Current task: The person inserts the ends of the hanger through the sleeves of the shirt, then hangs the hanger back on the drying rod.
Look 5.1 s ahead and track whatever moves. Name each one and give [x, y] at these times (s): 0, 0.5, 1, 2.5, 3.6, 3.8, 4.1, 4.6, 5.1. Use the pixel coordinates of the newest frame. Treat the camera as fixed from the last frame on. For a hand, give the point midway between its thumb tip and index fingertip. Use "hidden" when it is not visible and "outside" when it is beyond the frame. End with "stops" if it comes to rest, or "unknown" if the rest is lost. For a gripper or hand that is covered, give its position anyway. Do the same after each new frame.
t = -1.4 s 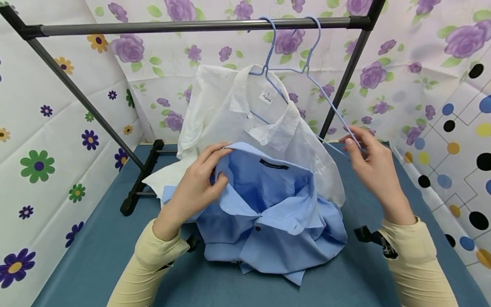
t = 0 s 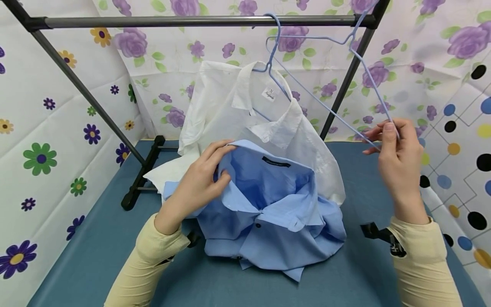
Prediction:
blue wire hanger: [349, 50] [369, 50] [403, 60] [406, 110] [342, 131] [331, 133] [321, 134] [303, 138] [283, 143]
left hand: [228, 159] [229, 158] [228, 157] [229, 157] [230, 158] [232, 158] [235, 157] [244, 157] [251, 156]
right hand: [375, 126] [397, 128] [432, 137] [457, 160] [416, 162] [404, 162] [393, 162] [375, 165] [353, 167]

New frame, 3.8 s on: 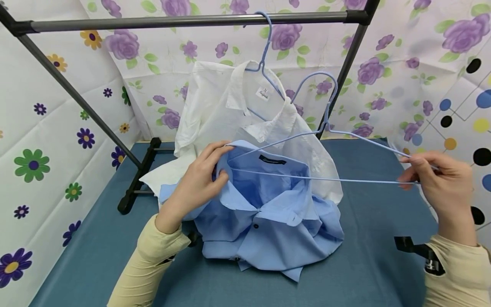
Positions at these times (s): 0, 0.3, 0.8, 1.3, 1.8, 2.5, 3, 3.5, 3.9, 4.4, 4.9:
blue wire hanger: [325, 131] [315, 133] [298, 137] [278, 143] [266, 143] [272, 143] [293, 130] [303, 129] [306, 132] stops
left hand: [226, 159] [229, 159] [238, 158] [246, 157] [255, 156] [236, 157] [203, 145] [192, 150] [182, 152] [185, 149] [187, 142]
right hand: [400, 159] [388, 160] [370, 163] [348, 166] [335, 170] [333, 171] [350, 166] [354, 166] stops

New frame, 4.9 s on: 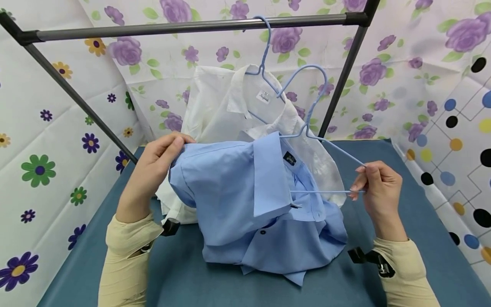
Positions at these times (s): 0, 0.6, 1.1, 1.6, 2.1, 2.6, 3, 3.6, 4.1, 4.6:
light blue collared shirt: [258, 207] [258, 208] [261, 212] [262, 216] [264, 211] [265, 204] [263, 191] [261, 196] [256, 214] [253, 215]
blue wire hanger: [304, 136] [301, 134] [286, 143] [270, 148] [275, 137] [293, 122] [313, 109] [302, 117] [256, 144] [251, 147]
left hand: [187, 146] [192, 170] [208, 175] [232, 166] [248, 158] [255, 135] [203, 103] [196, 130] [224, 155] [221, 160]
right hand: [357, 168] [358, 167] [351, 170] [337, 178] [325, 187] [332, 181] [339, 175] [337, 174] [316, 181] [310, 181]

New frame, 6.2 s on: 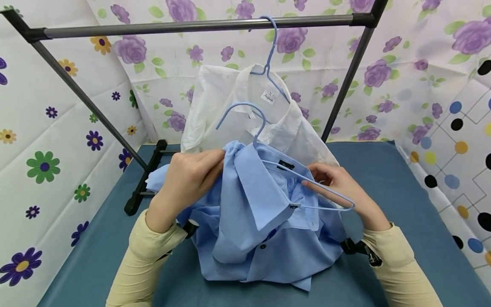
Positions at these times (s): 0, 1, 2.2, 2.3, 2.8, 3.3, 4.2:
blue wire hanger: [254, 151] [224, 143] [243, 144] [242, 145] [239, 149] [246, 148] [264, 155]
left hand: [220, 166] [195, 156] [211, 164] [210, 165] [208, 168] [215, 169] [226, 170]
right hand: [299, 180] [316, 178] [294, 190] [294, 189] [304, 182] [301, 193] [292, 191]

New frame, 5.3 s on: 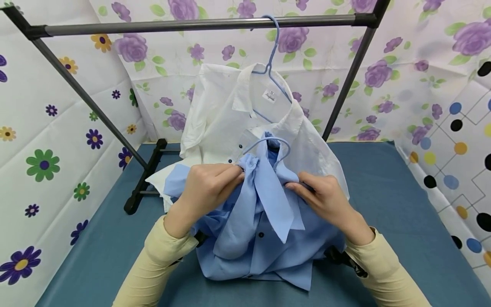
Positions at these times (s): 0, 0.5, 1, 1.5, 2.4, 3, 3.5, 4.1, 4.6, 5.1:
light blue collared shirt: [258, 218] [261, 213] [261, 211] [264, 209] [262, 222] stops
blue wire hanger: [275, 167] [292, 164] [300, 162] [317, 156] [289, 174] [290, 173] [291, 171] [283, 167] [277, 161] [272, 159]
left hand: [238, 176] [203, 167] [179, 163] [166, 165] [199, 178] [194, 188] [204, 184] [204, 183] [196, 175] [189, 174]
right hand: [290, 189] [306, 182] [314, 180] [327, 177] [306, 189] [306, 191] [308, 189] [319, 177] [320, 180] [314, 183]

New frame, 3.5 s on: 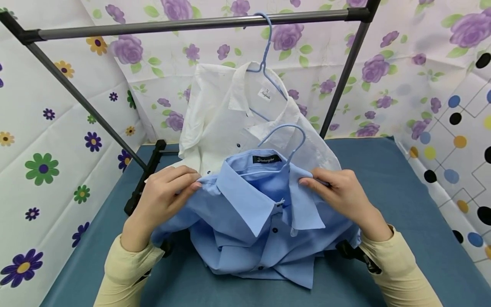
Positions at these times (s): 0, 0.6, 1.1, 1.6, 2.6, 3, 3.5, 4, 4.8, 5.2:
light blue collared shirt: [260, 222] [262, 221] [262, 221] [259, 220] [259, 214] [257, 199] [253, 182] [255, 186] [221, 160] [200, 155]
blue wire hanger: [286, 169] [278, 166] [272, 160] [268, 157] [266, 150] [285, 125] [290, 97] [288, 103] [286, 97] [275, 106]
left hand: [200, 184] [200, 183] [192, 176] [185, 174] [177, 162] [176, 160] [208, 198] [212, 196] [133, 142] [96, 127]
right hand: [304, 186] [314, 175] [316, 178] [311, 181] [318, 183] [328, 170] [329, 161] [330, 163] [313, 159] [302, 166]

